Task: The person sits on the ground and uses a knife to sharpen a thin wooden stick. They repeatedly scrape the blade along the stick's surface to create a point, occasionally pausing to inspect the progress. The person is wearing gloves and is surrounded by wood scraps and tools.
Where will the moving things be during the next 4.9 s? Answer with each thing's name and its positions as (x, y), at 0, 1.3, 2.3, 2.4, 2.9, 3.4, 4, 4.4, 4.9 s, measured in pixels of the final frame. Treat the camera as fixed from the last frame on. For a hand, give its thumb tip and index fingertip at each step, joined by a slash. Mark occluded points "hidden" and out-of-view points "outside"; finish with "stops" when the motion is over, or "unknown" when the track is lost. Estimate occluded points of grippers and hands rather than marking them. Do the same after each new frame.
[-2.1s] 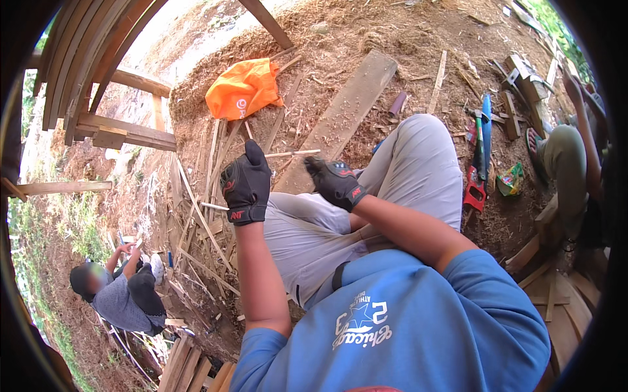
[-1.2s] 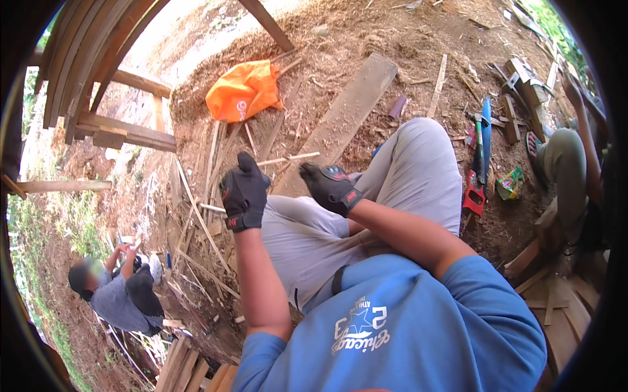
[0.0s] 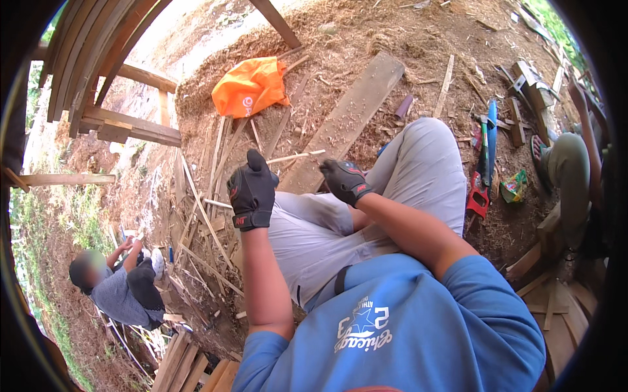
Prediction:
thin wooden stick: (277, 161) (285, 160) (283, 162) (286, 161) (286, 165) (284, 164) (289, 172) stops
left hand: (254, 144)/(270, 181) (270, 151)/(270, 178) (271, 145)/(266, 167) (272, 148)/(268, 168) (266, 153)/(282, 178) (260, 155)/(277, 179) (271, 159)/(282, 179) (274, 161)/(287, 180) (280, 162)/(281, 180)
right hand: (329, 173)/(331, 171) (290, 164)/(296, 158) (302, 169)/(300, 164) (310, 170)/(310, 167) (307, 179)/(303, 175) (303, 180)/(300, 176) (326, 181)/(324, 176) (318, 176)/(318, 174) (322, 174)/(320, 170)

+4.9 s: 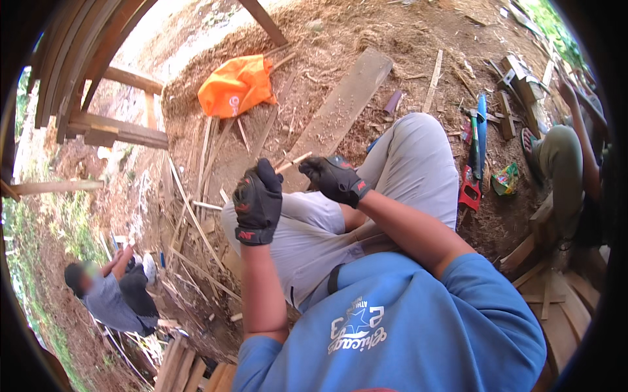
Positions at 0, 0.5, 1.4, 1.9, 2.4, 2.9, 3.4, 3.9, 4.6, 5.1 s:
thin wooden stick: (281, 169) (275, 171) (274, 170) (274, 168) (289, 162) (305, 187) (306, 183) stops
left hand: (269, 161)/(270, 179) (255, 162)/(262, 180) (251, 162)/(260, 177) (255, 154)/(263, 170) (273, 151)/(284, 162) (297, 183)/(314, 191) (307, 179)/(317, 184) (309, 176)/(318, 185) (316, 176)/(323, 181) (318, 175)/(323, 181)
right hand: (311, 172)/(310, 168) (312, 170)/(308, 166) (320, 170)/(319, 171) (312, 164)/(316, 166) (315, 169)/(320, 167) (321, 182)/(323, 184) (327, 175)/(336, 178) (324, 176)/(332, 179) (333, 172)/(340, 173) (334, 171)/(341, 172)

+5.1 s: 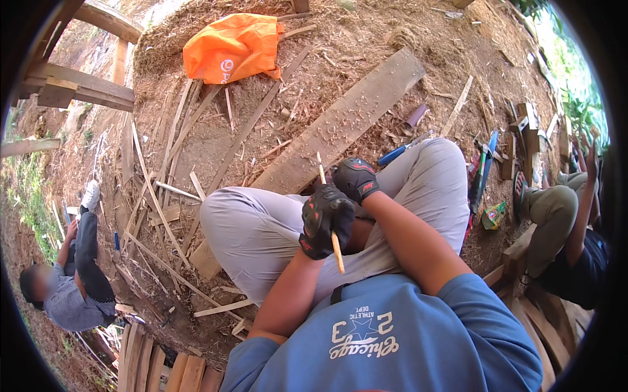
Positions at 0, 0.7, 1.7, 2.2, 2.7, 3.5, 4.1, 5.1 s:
thin wooden stick: (329, 206) (326, 207) (311, 206) (269, 180) (317, 223) (324, 235) (331, 220) (250, 203)
dark-bladed knife: hidden hidden (332, 165) (442, 130) (474, 158) (517, 161) (522, 165) (336, 138)
left hand: (345, 200)/(347, 207) (344, 200)/(342, 208) (317, 191)/(321, 204) (221, 169)/(250, 189) (208, 222)/(253, 252) (174, 274)/(203, 259) (184, 263)/(203, 224) (208, 217)/(204, 216)
right hand: (335, 176)/(340, 178) (338, 179)/(342, 179) (341, 175)/(343, 172) (419, 143)/(424, 161) (438, 181)/(424, 173) (472, 172)/(461, 166) (482, 173)/(471, 155) (332, 155)/(335, 157)

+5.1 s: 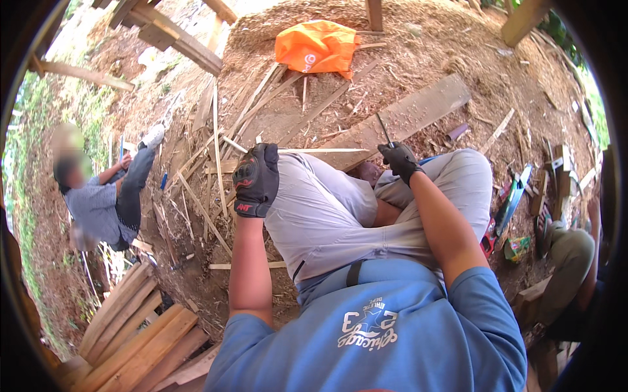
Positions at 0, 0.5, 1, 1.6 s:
thin wooden stick: (306, 150) (309, 130) (341, 143) (341, 147)
dark-bladed knife: (387, 135) (341, 134) (337, 142) hidden
left hand: (270, 147)/(266, 151) (296, 117)/(281, 129) (329, 136)/(317, 149) (334, 141)/(324, 149)
right hand: (380, 147)/(382, 152) (359, 150)/(354, 148) (359, 165)/(355, 161) (360, 166)/(357, 164)

